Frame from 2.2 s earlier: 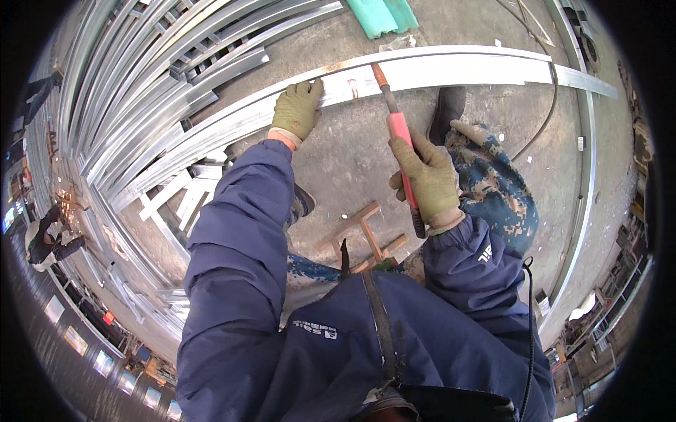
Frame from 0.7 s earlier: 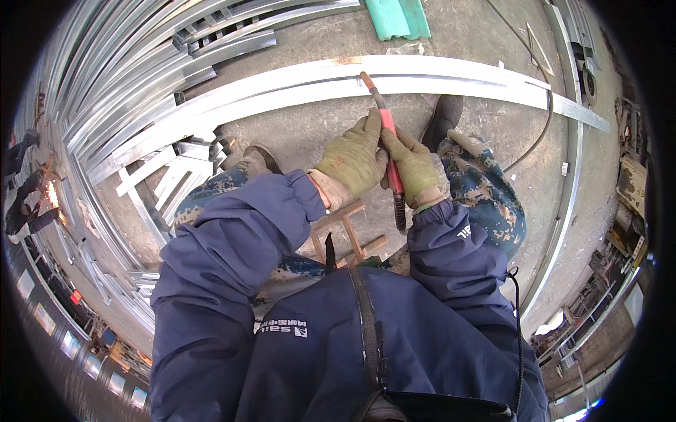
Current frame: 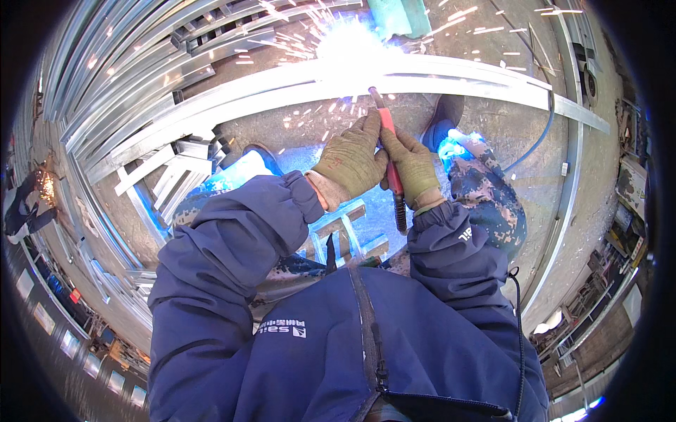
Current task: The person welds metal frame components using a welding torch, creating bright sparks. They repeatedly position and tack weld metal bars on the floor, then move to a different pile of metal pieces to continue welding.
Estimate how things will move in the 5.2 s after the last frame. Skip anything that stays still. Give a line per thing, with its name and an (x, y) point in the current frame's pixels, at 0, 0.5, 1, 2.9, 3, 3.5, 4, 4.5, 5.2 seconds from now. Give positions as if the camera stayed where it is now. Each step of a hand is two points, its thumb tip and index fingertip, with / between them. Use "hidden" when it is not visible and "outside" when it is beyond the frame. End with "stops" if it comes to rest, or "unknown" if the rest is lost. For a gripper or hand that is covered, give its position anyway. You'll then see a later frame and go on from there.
red-handled welding torch: (387, 120) (388, 119) (386, 118) (385, 112) (385, 112) (386, 112) (388, 111) (387, 116) (358, 150)
left hand: (383, 154)/(371, 111) (386, 153)/(372, 110) (383, 153)/(371, 112) (382, 144)/(370, 104) (382, 143)/(370, 103) (384, 143)/(372, 104) (386, 145)/(375, 102) (384, 146)/(374, 113) (299, 93)/(287, 64)
right hand: (384, 132)/(375, 136) (387, 129)/(379, 130) (384, 129)/(375, 134) (384, 122)/(376, 126) (384, 121)/(375, 125) (385, 121)/(377, 126) (388, 120)/(379, 124) (384, 126)/(376, 130) (361, 161)/(368, 153)

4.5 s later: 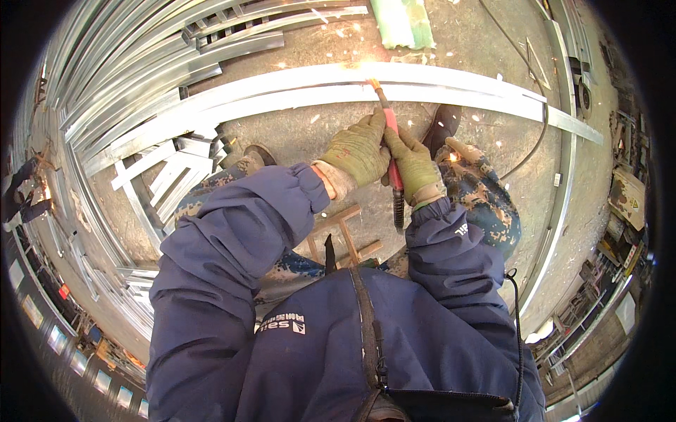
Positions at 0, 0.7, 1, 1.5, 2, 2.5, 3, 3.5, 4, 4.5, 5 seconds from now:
red-handled welding torch: (391, 120) (357, 156) (336, 159) stops
welded square steel tube: (359, 88) (363, 83) (362, 81) (363, 79) (358, 87) (355, 74) (275, 117) (177, 248) (163, 302) (172, 335) (194, 350)
left hand: (387, 149)/(378, 118) (304, 96)/(294, 67) (292, 94)/(290, 82) (288, 89)/(288, 83) (285, 100)/(285, 84) (271, 100)/(263, 85) (176, 196)/(157, 179) (162, 270)/(144, 260) (177, 286)/(178, 282) (197, 302)/(204, 297) (202, 372)/(206, 359)
right hand: (387, 130)/(379, 134) (360, 166)/(366, 159) (368, 139)/(369, 136) (439, 100)/(451, 77) (435, 88)/(434, 80) (454, 91)/(460, 76) (556, 120)/(562, 91) (529, 176)/(537, 131) (228, 313)/(213, 301) (227, 352)/(209, 331) (213, 375)/(198, 357)

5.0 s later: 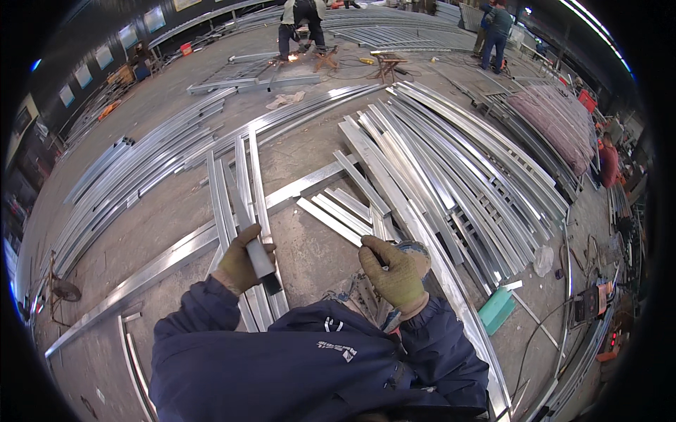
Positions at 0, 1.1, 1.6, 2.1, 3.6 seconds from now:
welded square steel tube: (243, 219) (245, 235) stops
left hand: (254, 229)/(261, 237) (259, 330)/(253, 327) (301, 238)/(296, 234) (426, 234)/(424, 223) (429, 228)/(426, 215)
right hand: (361, 255)/(364, 243) (376, 271)/(377, 265) (402, 292)/(402, 289) (428, 296)/(438, 291) (451, 311)/(452, 309)

